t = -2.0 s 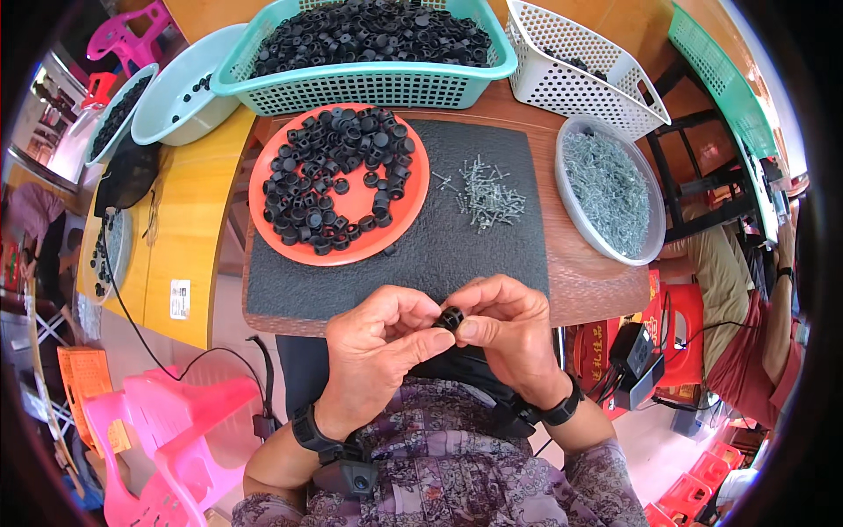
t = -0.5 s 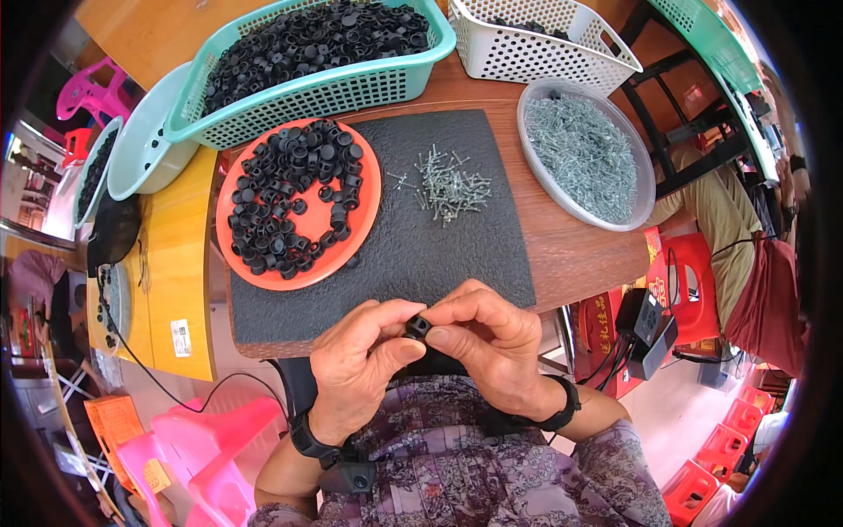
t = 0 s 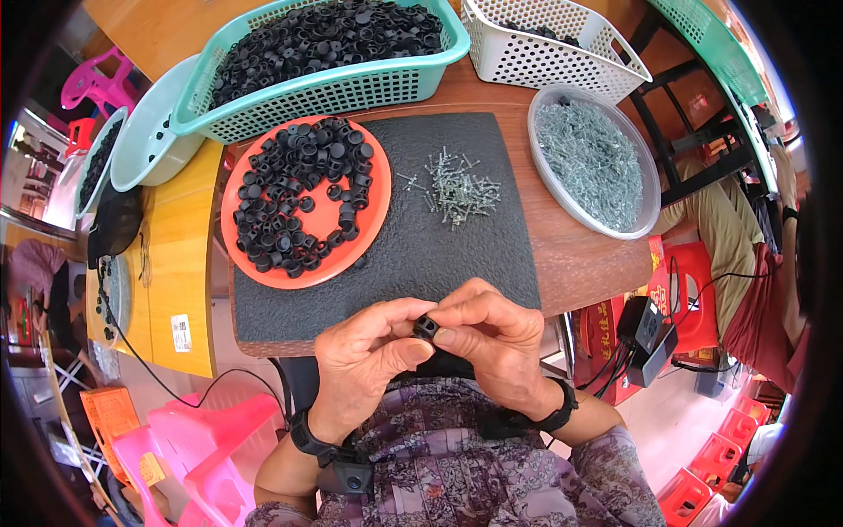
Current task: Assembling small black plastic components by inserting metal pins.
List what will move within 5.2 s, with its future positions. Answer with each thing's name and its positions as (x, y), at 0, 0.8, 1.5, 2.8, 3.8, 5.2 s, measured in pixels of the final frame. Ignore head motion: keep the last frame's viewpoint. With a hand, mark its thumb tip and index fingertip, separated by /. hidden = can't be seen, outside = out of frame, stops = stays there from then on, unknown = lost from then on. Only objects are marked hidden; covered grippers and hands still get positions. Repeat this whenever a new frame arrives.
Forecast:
black plastic cap assembly: (425, 327) (432, 325) (421, 326) (423, 328) (548, 25) hidden
left hand: (432, 346)/(424, 304) (439, 343)/(433, 311) (433, 344)/(422, 319) (428, 338)/(419, 318) (270, 228)/(271, 215) (287, 211)/(294, 201)
right hand: (439, 336)/(435, 320) (442, 334)/(444, 318) (431, 363)/(438, 313) (425, 359)/(430, 305) (552, 28)/(556, 22) (541, 146)/(540, 136)

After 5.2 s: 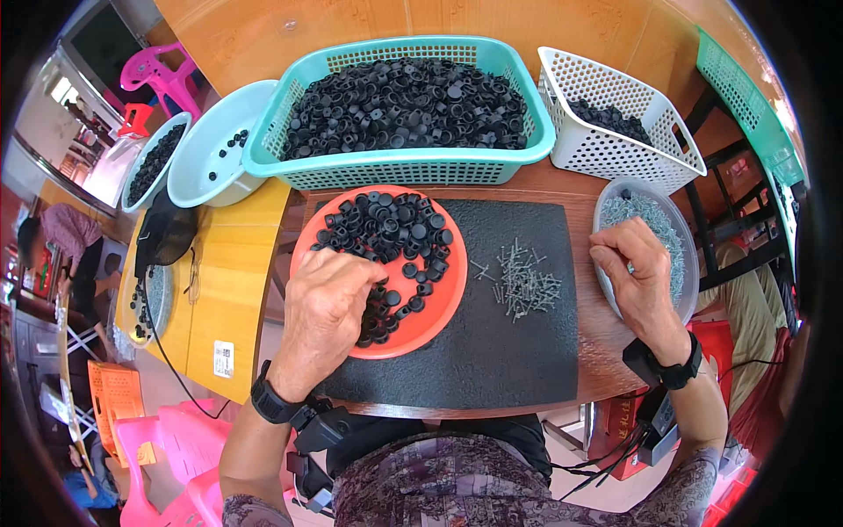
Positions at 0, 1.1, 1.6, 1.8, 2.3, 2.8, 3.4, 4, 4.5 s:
small black plastic insert: hidden (417, 317) (450, 385) (450, 387) (461, 395) (468, 405) (466, 394) stops
thin metal pin: hidden hidden hidden hidden hidden hidden hidden (493, 317) (476, 390)
left hand: (363, 283)/(373, 276) (416, 331)/(413, 309) (437, 391)/(450, 366) (433, 388)/(452, 369) (445, 394)/(460, 377) (465, 408)/(476, 397) (462, 398)/(468, 386) (455, 394)/(463, 381) (458, 398)/(467, 378)
right hand: (604, 252)/(604, 244) (544, 336)/(548, 322) (470, 394)/(471, 369) (469, 398)/(470, 376) (483, 404)/(477, 387) (488, 405)/(489, 397) (500, 279)/(495, 276) (509, 328)/(508, 317) (484, 394)/(489, 383)

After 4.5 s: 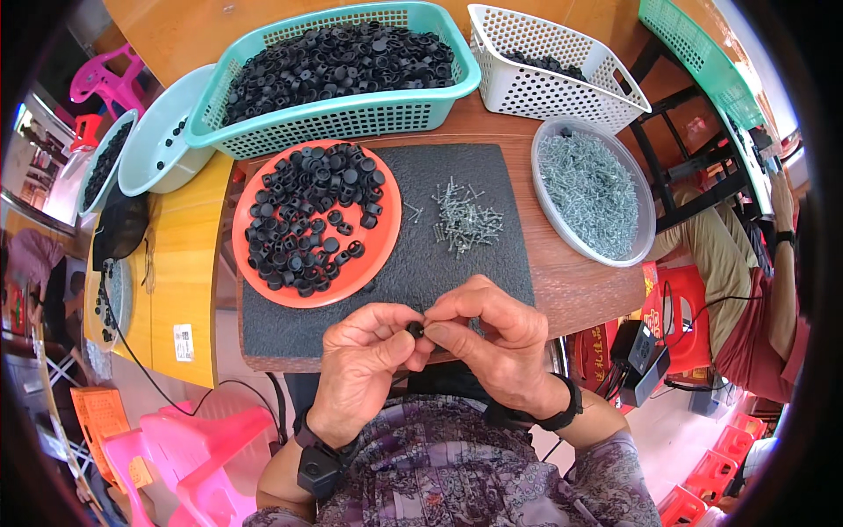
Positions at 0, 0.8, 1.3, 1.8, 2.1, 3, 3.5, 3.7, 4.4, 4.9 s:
small black plastic insert: (415, 329) (412, 330) (385, 337) (355, 335) (335, 326) (307, 292) (298, 288) (297, 285) stops
thin metal pin: (424, 325) (405, 331) (396, 334) (365, 331) (343, 321) (315, 286) (305, 280) stops
left hand: (408, 337)/(415, 317) (411, 338)/(413, 317) (382, 341)/(384, 326) (350, 340)/(356, 326) (330, 329)/(333, 319) (302, 296)/(305, 282) (293, 292)/(295, 279) (291, 290)/(294, 276) stops
right hand: (434, 330)/(436, 315) (425, 341)/(423, 327) (412, 336)/(411, 305) (379, 285)/(386, 271) (375, 290)/(381, 264) (366, 273)/(381, 260) (362, 278)/(377, 261) (360, 270)/(375, 263) (368, 309)/(351, 270) (374, 317)/(366, 269)

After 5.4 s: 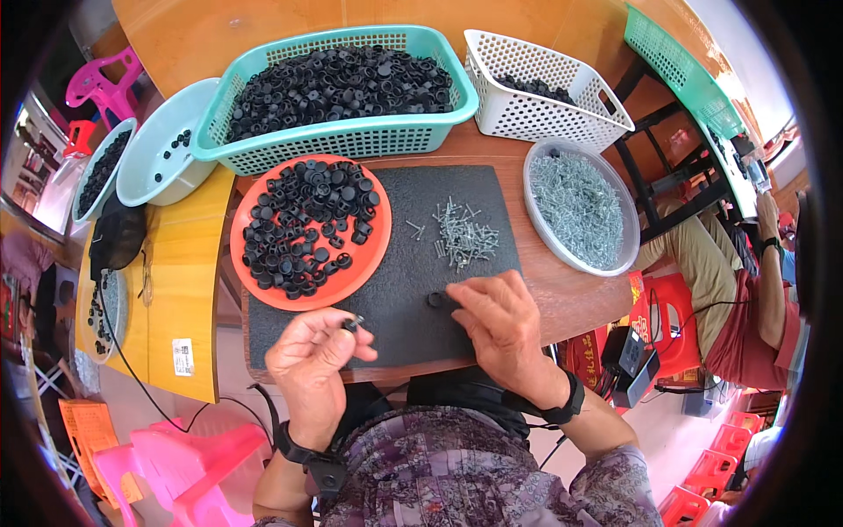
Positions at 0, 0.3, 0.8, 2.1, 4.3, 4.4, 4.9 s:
small black plastic insert: (349, 325) (385, 334) (396, 331) (423, 340) hidden hidden hidden
round black plastic cap: (435, 300) (432, 299) (424, 330) (437, 331) (437, 337) stops
thin metal pin: (358, 320) (396, 331) (406, 326) (431, 336) hidden hidden hidden
left hand: (345, 328)/(344, 316) (384, 339)/(380, 326) (394, 337)/(392, 321) (429, 353)/(415, 333) (442, 356)/(430, 320) stops
right hand: (461, 319)/(456, 293) (440, 314)/(440, 290) (431, 346)/(433, 323) (448, 338)/(435, 314) (453, 338)/(448, 330) (451, 339)/(447, 330) (455, 333)/(451, 329)

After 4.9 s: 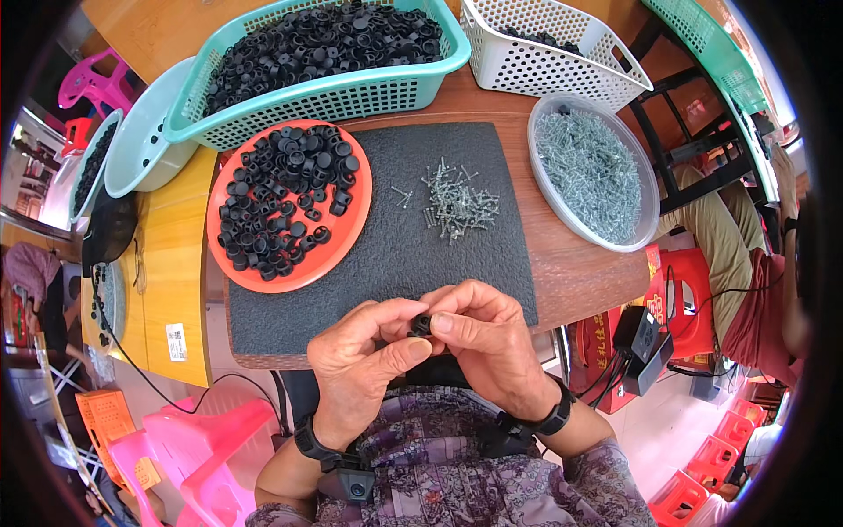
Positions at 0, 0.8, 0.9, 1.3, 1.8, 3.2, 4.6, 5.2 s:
round black plastic cap: (420, 325) (420, 327) (420, 327) (421, 326) (417, 323) (422, 348) hidden hidden
left hand: (430, 344)/(419, 306) (428, 345)/(416, 304) (429, 346)/(417, 305) (432, 340)/(421, 308) (430, 339)/(415, 312) (425, 351)/(417, 333) (323, 256)/(308, 251) (328, 218)/(318, 220)
right hand: (443, 318)/(438, 313) (441, 321)/(433, 311) (440, 322)/(432, 313) (436, 327)/(430, 316) (443, 330)/(431, 315) (421, 381)/(428, 324) (528, 64)/(526, 51) (456, 192)/(453, 181)

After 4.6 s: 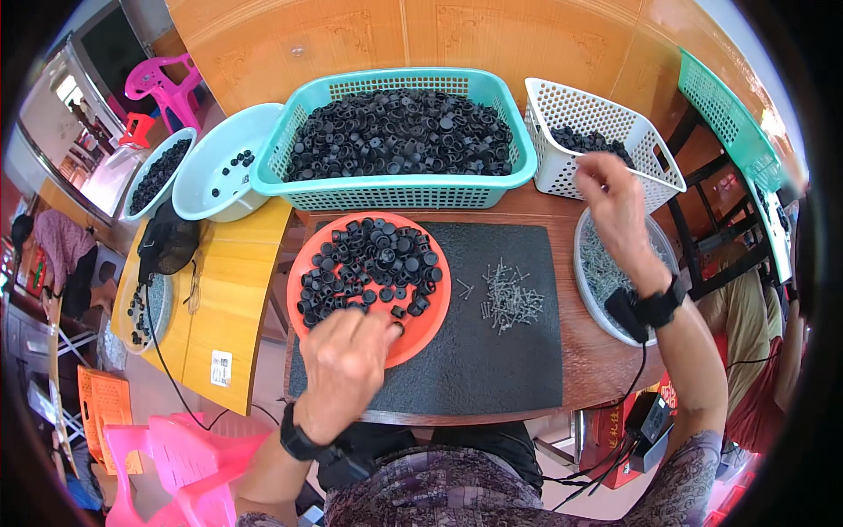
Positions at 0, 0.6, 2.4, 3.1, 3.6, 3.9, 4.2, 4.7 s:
small black plastic insert: hidden hidden (466, 397) (462, 399) (465, 399) (462, 390) (462, 394) (446, 387)
left hand: (394, 331)/(383, 325) (398, 297)/(389, 296) (463, 403)/(468, 389) (456, 403)/(462, 390) (467, 409)/(462, 391) (464, 401)/(456, 383) (462, 402)/(454, 386) (449, 396)/(442, 381)
right hand: (583, 179)/(583, 166) (511, 292)/(510, 283) (490, 395)/(495, 389) (487, 401)/(491, 397) (482, 402)/(487, 394) (477, 395)/(477, 387) (477, 396)/(479, 390) (464, 388)/(464, 384)

